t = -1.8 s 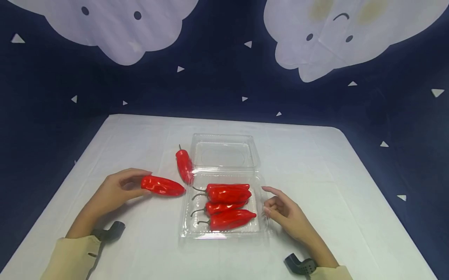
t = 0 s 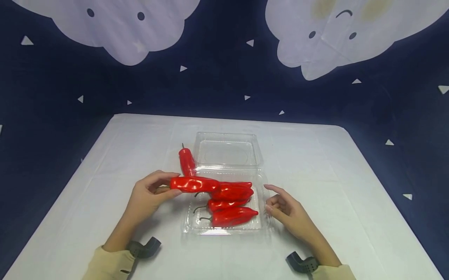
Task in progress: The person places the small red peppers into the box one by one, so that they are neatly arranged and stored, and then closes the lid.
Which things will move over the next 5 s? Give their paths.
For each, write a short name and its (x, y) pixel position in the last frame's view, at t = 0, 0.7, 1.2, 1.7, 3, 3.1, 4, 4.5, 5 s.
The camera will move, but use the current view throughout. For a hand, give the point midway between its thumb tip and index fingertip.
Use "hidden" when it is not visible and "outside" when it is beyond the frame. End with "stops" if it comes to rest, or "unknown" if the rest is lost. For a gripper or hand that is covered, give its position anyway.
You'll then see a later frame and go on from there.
plump red pepper: (196, 184) (215, 195) (227, 205) (233, 211) (235, 208) stops
left hand: (180, 183) (200, 196) (216, 207) (222, 217) (208, 203) (200, 203) (180, 155) (185, 156) (171, 164)

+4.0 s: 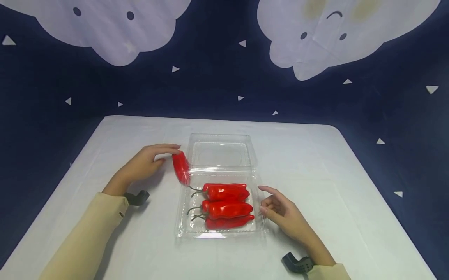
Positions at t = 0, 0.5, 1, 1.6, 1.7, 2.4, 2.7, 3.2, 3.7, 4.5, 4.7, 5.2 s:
slender red pepper: (181, 167) (182, 168) (173, 167) (166, 167) (166, 167) (164, 167) (155, 162) (168, 159) (193, 170) (210, 175) (215, 175) (229, 190)
left hand: (173, 157) (178, 158) (164, 166) (154, 164) (153, 165) (149, 165) (138, 161) (152, 161) (176, 170) (192, 177) (198, 179) (218, 194)

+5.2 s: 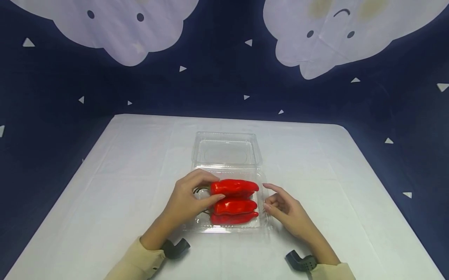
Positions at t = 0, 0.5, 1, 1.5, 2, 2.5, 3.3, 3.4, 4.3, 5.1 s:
slender red pepper: (234, 187) (233, 192) (238, 194) stops
clear plastic box lid: (227, 149) (227, 149) (227, 149) (227, 149) (227, 149) (227, 150) (227, 142) (228, 139) (230, 141) (230, 181)
left hand: (222, 190) (223, 196) (228, 198) (218, 187) (187, 157) (189, 152) (193, 147) (193, 146) (189, 153) (187, 175)

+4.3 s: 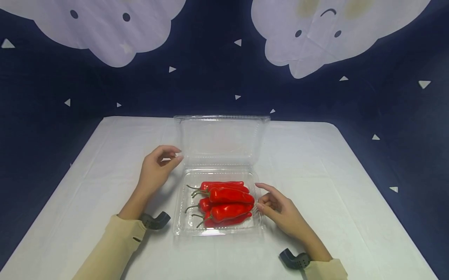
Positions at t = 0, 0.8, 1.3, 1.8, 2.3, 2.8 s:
clear plastic box lid: (221, 142) (222, 182) (221, 189) (221, 196) stops
left hand: (180, 154) (178, 177) (179, 182) (177, 183) (180, 187) (176, 190)
right hand: (257, 197) (258, 198) (260, 194) (268, 185) (265, 189) (265, 192)

